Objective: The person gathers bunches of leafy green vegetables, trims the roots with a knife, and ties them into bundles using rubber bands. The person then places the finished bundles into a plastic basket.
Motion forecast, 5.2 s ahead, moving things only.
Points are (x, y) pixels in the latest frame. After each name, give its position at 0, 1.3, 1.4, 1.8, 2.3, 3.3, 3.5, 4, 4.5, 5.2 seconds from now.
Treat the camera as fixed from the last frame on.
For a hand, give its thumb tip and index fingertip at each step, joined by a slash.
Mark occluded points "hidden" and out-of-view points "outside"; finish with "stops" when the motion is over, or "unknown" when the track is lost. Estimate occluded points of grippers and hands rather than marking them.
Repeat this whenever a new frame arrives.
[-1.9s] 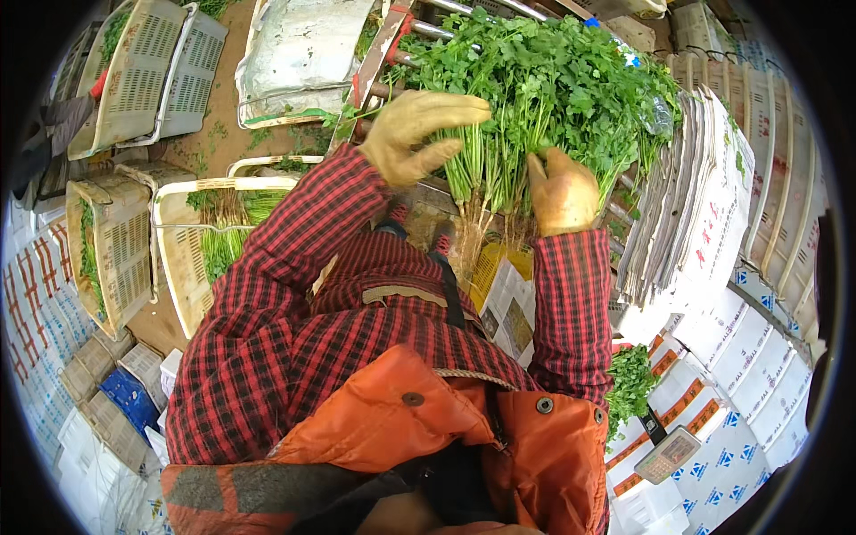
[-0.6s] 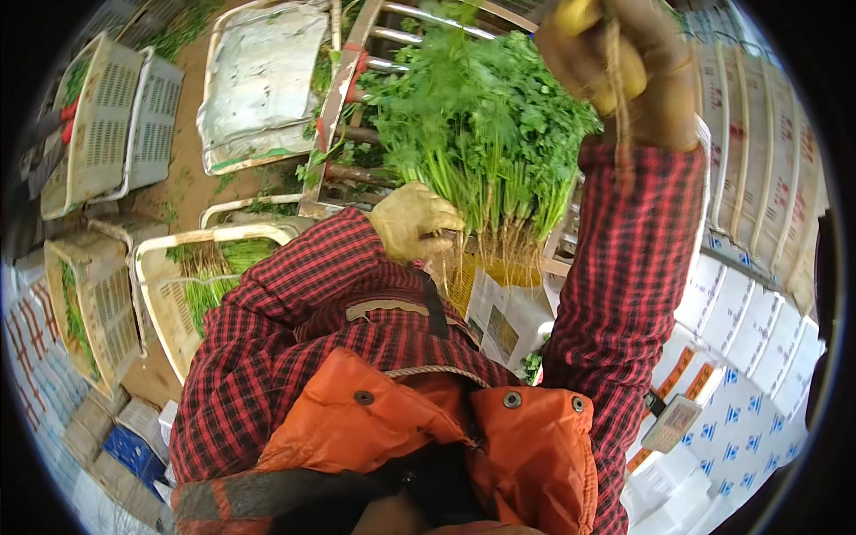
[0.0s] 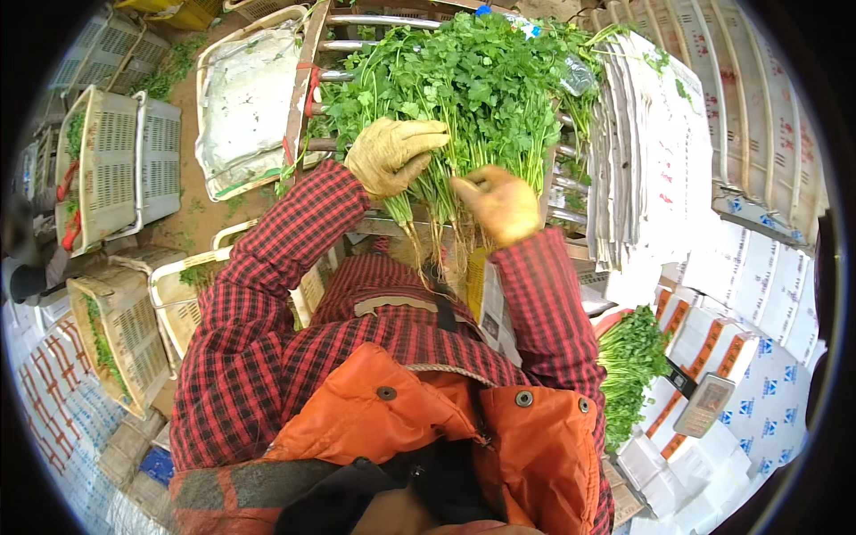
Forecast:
large bunch of cilantro with roots: (448, 127) (448, 127) (448, 127) (448, 127) (448, 127) (448, 127) (448, 127) (448, 127) (448, 127) (437, 107)
left hand: (423, 154)/(446, 137) (470, 152)/(487, 144) (505, 142)/(527, 138) (522, 131)/(551, 128) (489, 114)/(546, 118) (518, 99)/(537, 85) (519, 97)/(538, 85) (548, 121)/(568, 119) (527, 113)/(551, 105) (413, 192)/(402, 171)
right hand: (470, 171)/(476, 182) (556, 179)/(553, 174) (549, 177)/(548, 173) (517, 183)/(547, 169) (536, 161)/(555, 134) (517, 199)/(519, 203) (504, 259)/(507, 257) (551, 149)/(556, 154) (505, 287)/(507, 279) (516, 206)/(538, 192)

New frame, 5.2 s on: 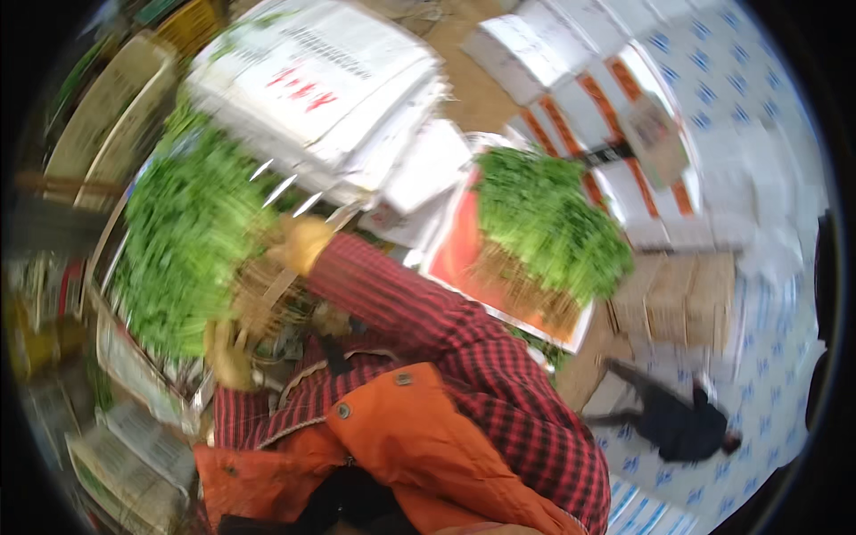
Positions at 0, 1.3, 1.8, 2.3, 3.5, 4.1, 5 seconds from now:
large bunch of cilantro with roots: (201, 247) (219, 251) (198, 259) (199, 263) (205, 272) stops
left hand: (221, 325)/(215, 314) (244, 306)/(246, 293) (238, 293)/(247, 283) (252, 297)/(253, 289) (253, 316)/(252, 308) (262, 321)/(257, 309) (250, 317)/(259, 308)
right hand: (273, 257)/(285, 222) (285, 263)/(296, 227) (257, 294)/(261, 280) (266, 303)/(270, 292) (250, 330)/(259, 334) (232, 256)/(245, 229) (262, 301)/(272, 291)

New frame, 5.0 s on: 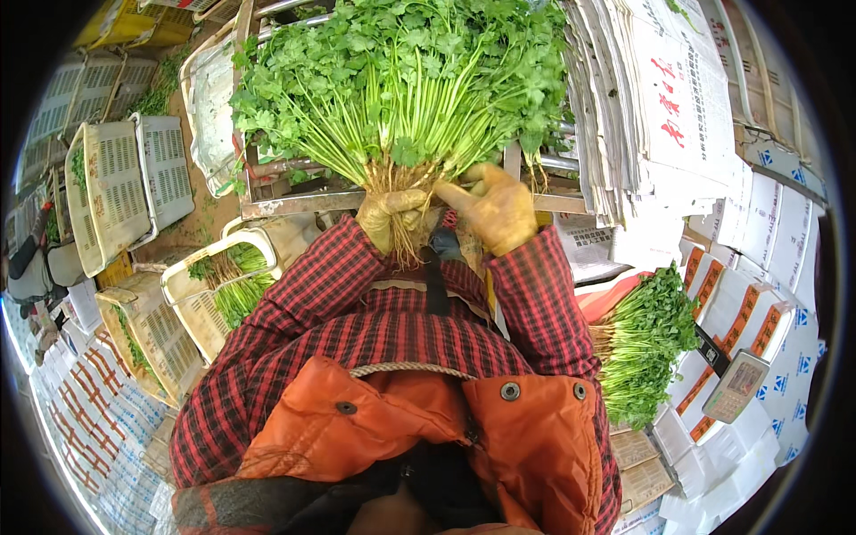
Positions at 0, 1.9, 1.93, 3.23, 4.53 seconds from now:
large bunch of cilantro with roots: (401, 104) (378, 107) (381, 106) (407, 92) (383, 94)
left hand: (417, 191)/(429, 187) (396, 197)/(411, 190) (397, 197)/(413, 188) (396, 187)/(408, 180) (417, 190)/(420, 182)
right hand: (449, 193)/(461, 188) (479, 123)/(492, 142) (463, 156)/(480, 179) (414, 152)/(436, 165) (429, 171)/(453, 150)

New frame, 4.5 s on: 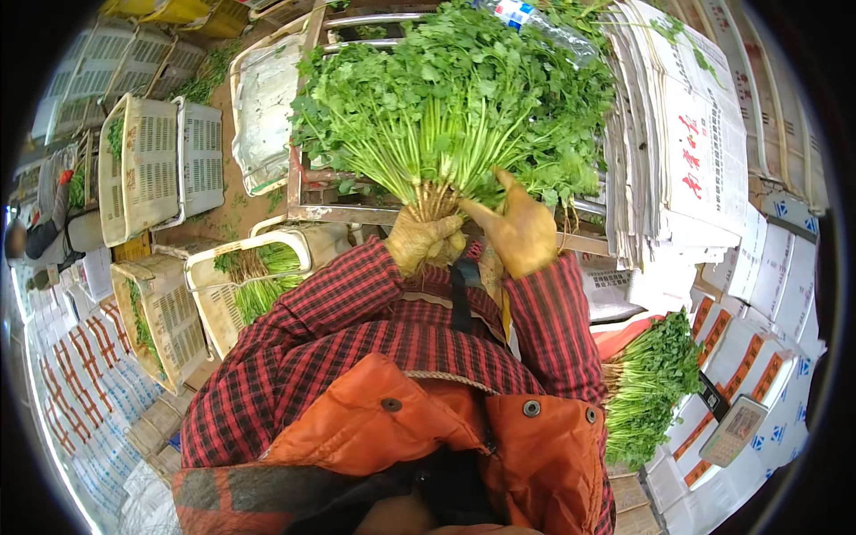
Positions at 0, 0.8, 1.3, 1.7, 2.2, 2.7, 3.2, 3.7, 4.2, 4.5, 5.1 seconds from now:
large bunch of cilantro with roots: (439, 123) (425, 127) (443, 128) outside outside (445, 100) (421, 125) (417, 129) (417, 71) outside (450, 220)
small cilantro sprig: (568, 190) (568, 190) (568, 190) (568, 190) (581, 134) hidden hidden hidden hidden hidden hidden
left hand: (461, 217)/(462, 210) (465, 220)/(468, 211) (457, 220)/(458, 202) outside outside (463, 173)/(479, 186) (448, 229)/(452, 209) (455, 230)/(454, 205) (395, 130)/(405, 146) (333, 14)/(341, 48) (372, 132)/(384, 107)
right hand: (474, 201)/(495, 184) (459, 138)/(499, 122) (410, 286)/(422, 293) (492, 250)/(482, 249) (565, 185)/(583, 184) (503, 176)/(487, 182) (460, 200)/(459, 192) (458, 210)/(458, 198) (537, 127)/(551, 120) (584, 146)/(603, 126) (427, 132)/(425, 85)

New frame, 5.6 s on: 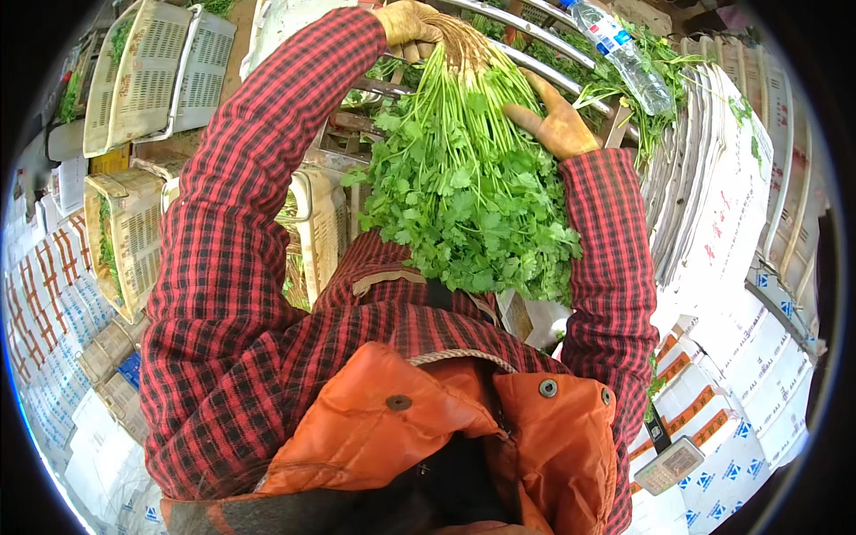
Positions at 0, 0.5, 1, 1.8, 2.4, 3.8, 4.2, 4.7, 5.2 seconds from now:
large bunch of cilantro with roots: (465, 167) (484, 173) (482, 142) (482, 142) (482, 142) (501, 178) (560, 183) stops
newspaper sheet with a red panel: (720, 201) (720, 201) (720, 201) (720, 201) (720, 201) (720, 201) (720, 201) (723, 215) (742, 224)
left hand: (441, 34)/(444, 32) (451, 125)/(436, 62) (516, 261)/(554, 236) (545, 250)/(570, 225) (541, 250)/(569, 220) (470, 174)/(469, 102) (454, 134)/(460, 88) (512, 171)/(526, 128) (637, 256)/(671, 230)
right hand: (506, 110)/(528, 72) (530, 126)/(545, 108) (530, 167)/(537, 155) (535, 139)/(543, 116) outside (501, 170)/(539, 142) (561, 211)/(596, 195) (701, 234)/(713, 236) (742, 261)/(742, 257)

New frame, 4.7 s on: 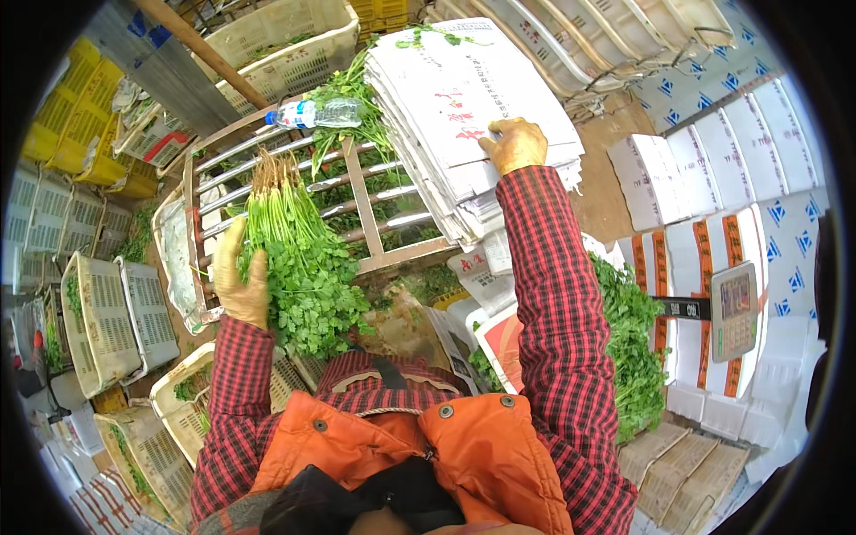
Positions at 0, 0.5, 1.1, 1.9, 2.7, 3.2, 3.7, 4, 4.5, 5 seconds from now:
newspaper sheet with a red panel: (475, 104) (459, 87) (598, 205) (590, 377) (602, 376) (592, 367) (598, 380) (578, 378) (578, 360) (566, 345)
left hand: (261, 246)/(239, 220) (321, 210)/(312, 174) (497, 326)/(546, 191) (510, 375)/(529, 381) (596, 307)/(618, 279) (592, 307)/(596, 287) (633, 349)/(649, 330) (610, 344)/(605, 326) (610, 357)/(633, 333) (502, 359)/(512, 329)
right hand: (486, 137)/(499, 126) (507, 101)/(512, 101) (721, 208)/(711, 200) (537, 453)/(538, 449) (620, 365)/(639, 359) (610, 403)/(613, 400) (624, 372)/(641, 367) (609, 366)/(618, 362) (619, 367)/(624, 363) (634, 333)/(649, 320)

